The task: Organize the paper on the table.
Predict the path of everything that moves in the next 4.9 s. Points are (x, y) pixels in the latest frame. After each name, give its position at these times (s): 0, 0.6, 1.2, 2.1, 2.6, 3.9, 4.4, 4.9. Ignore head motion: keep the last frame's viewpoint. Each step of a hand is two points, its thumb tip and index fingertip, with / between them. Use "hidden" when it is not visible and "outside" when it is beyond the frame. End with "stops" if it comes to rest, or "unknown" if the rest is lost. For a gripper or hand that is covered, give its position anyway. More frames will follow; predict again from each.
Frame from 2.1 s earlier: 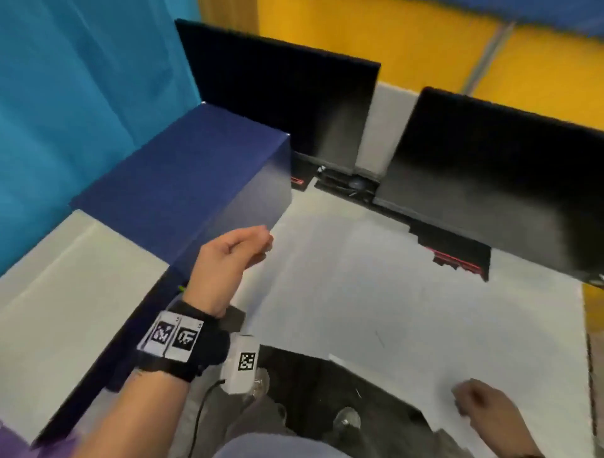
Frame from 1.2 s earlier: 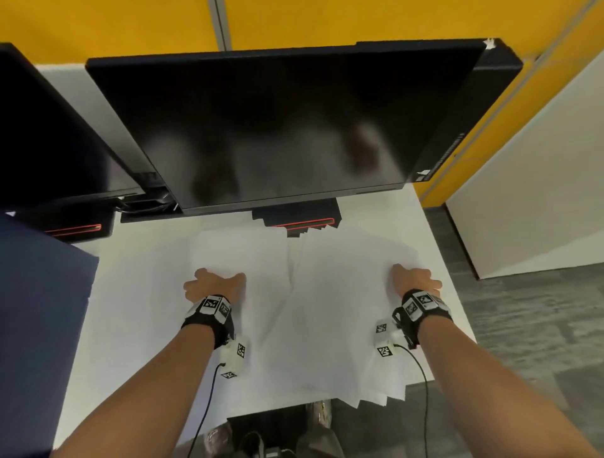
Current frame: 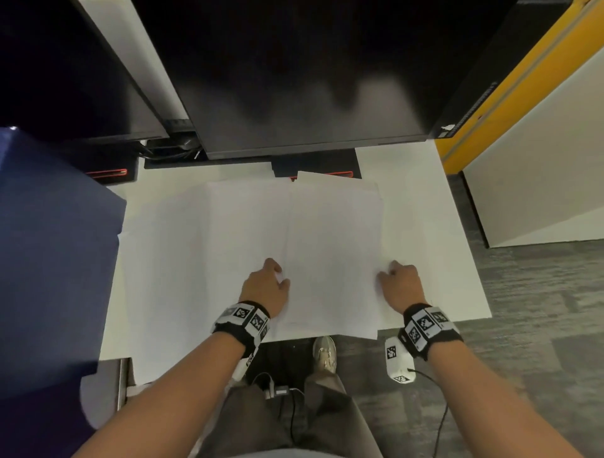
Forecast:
stack of white paper sheets: (257, 264) (263, 265) (252, 264) (253, 268) (254, 265) (242, 269) (246, 271) (254, 271)
left hand: (286, 276)/(280, 273) (239, 225)/(212, 230) (260, 224)/(258, 230) (253, 296)/(253, 303) (174, 250)/(133, 266) (245, 286)/(235, 288) (249, 248)/(249, 238) (163, 266)/(123, 271)
right hand: (382, 273)/(387, 281) (365, 220)/(379, 221) (337, 220)/(345, 217) (354, 294)/(360, 308) (346, 237)/(356, 244) (347, 287)/(352, 289) (330, 233)/(350, 229) (326, 236)/(347, 227)

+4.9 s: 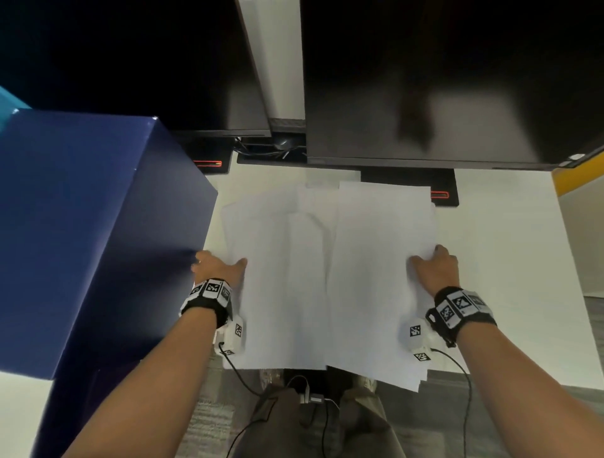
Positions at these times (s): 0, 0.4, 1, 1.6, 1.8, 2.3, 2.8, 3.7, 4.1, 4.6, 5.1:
stack of white paper sheets: (326, 279) (330, 284) (338, 283) (330, 275) (327, 282) (331, 290) (333, 285) (325, 287) (340, 238) (360, 222) (366, 222)
left hand: (246, 261)/(209, 258) (286, 267)/(251, 263) (283, 249)/(254, 248) (286, 265)/(265, 262) (283, 276)/(265, 269) (276, 318)/(276, 335) (296, 235)/(287, 246) (311, 279)/(297, 271) (305, 258)/(299, 237) (313, 215)/(302, 201) (316, 214)/(308, 198)
right hand: (414, 258)/(436, 251) (399, 270)/(405, 268) (403, 262)/(421, 258) (374, 267)/(385, 272) (371, 277)/(373, 283) (393, 322)/(393, 338) (369, 240)/(374, 253) (350, 270)/(363, 262) (369, 252)/(370, 235) (400, 226)/(412, 205) (404, 225)/(417, 204)

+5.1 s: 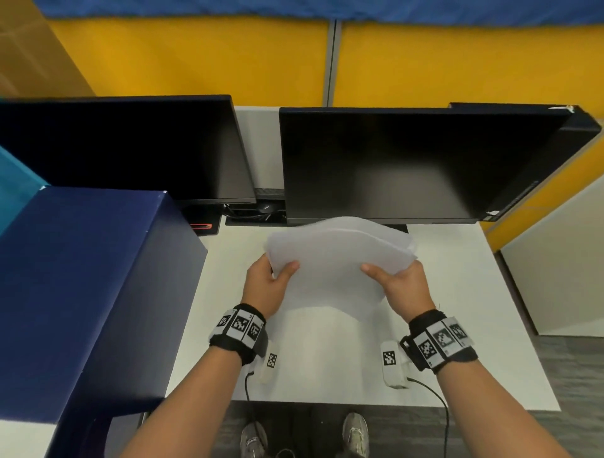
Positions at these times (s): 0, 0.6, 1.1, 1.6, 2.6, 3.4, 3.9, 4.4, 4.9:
stack of white paper sheets: (335, 266) (342, 270) (344, 264) (341, 264) (351, 265) (344, 268) (361, 270) (361, 273) (355, 279)
left hand: (296, 262)/(289, 250) (292, 214)/(287, 214) (310, 235)/(295, 215) (319, 262)/(303, 241) (304, 218)/(310, 217) (305, 258)/(296, 247) (301, 268)/(295, 253) (302, 275)/(298, 264) (301, 276)/(295, 267)
right hand: (364, 267)/(370, 250) (397, 224)/(389, 236) (387, 241)/(396, 223) (368, 267)/(378, 249) (406, 228)/(396, 239) (386, 240)/(384, 237) (425, 268)/(430, 258) (416, 281)/(423, 276) (409, 284)/(418, 277)

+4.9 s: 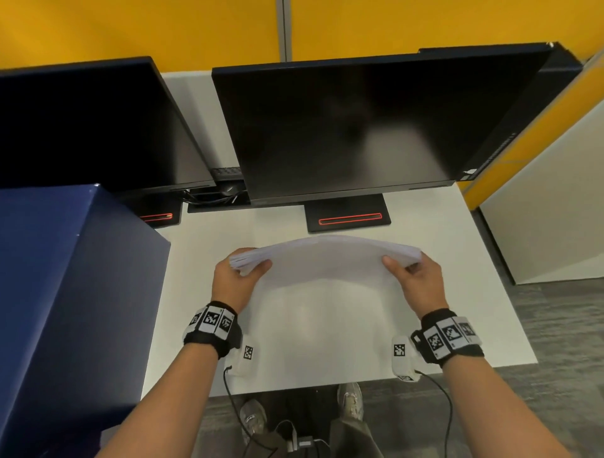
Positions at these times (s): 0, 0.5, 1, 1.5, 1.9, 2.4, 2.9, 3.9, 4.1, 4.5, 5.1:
stack of white paper sheets: (327, 261) (326, 265) (325, 270) (316, 250) (319, 252) (320, 295) (324, 261) (329, 272) (329, 270) (319, 258) (316, 252)
left hand: (269, 263)/(262, 254) (248, 236)/(256, 242) (284, 268)/(283, 266) (291, 281)/(277, 270) (289, 239)/(249, 238) (273, 273)/(271, 270) (267, 271)/(261, 259) (252, 252)/(256, 249) (274, 271)/(264, 262) (304, 223)/(295, 214) (284, 256)/(274, 245)
right hand: (384, 260)/(392, 252) (402, 232)/(397, 242) (369, 266)/(378, 265) (357, 279)/(354, 271) (353, 241)/(382, 233) (364, 272)/(366, 258) (382, 261)/(391, 245) (407, 246)/(401, 260) (405, 244)/(401, 259) (333, 240)/(337, 235) (342, 256)/(349, 239)

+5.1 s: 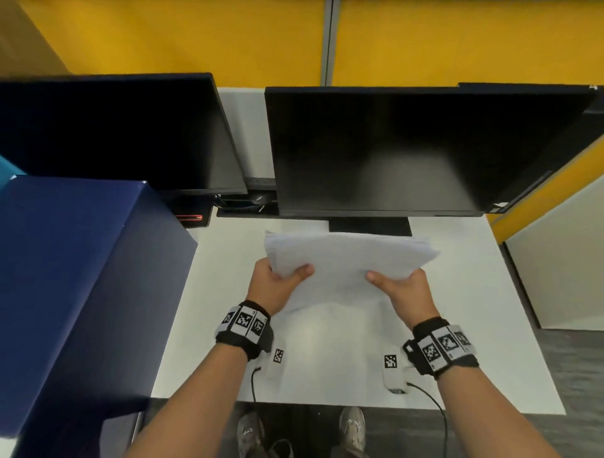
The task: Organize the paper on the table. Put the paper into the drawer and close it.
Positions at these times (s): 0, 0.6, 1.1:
stack of white paper sheets: (342, 267) (344, 250) hidden
left hand: (310, 268)/(301, 256) (287, 270)/(291, 284) unknown
right hand: (367, 275)/(376, 258) (361, 285)/(364, 278) unknown

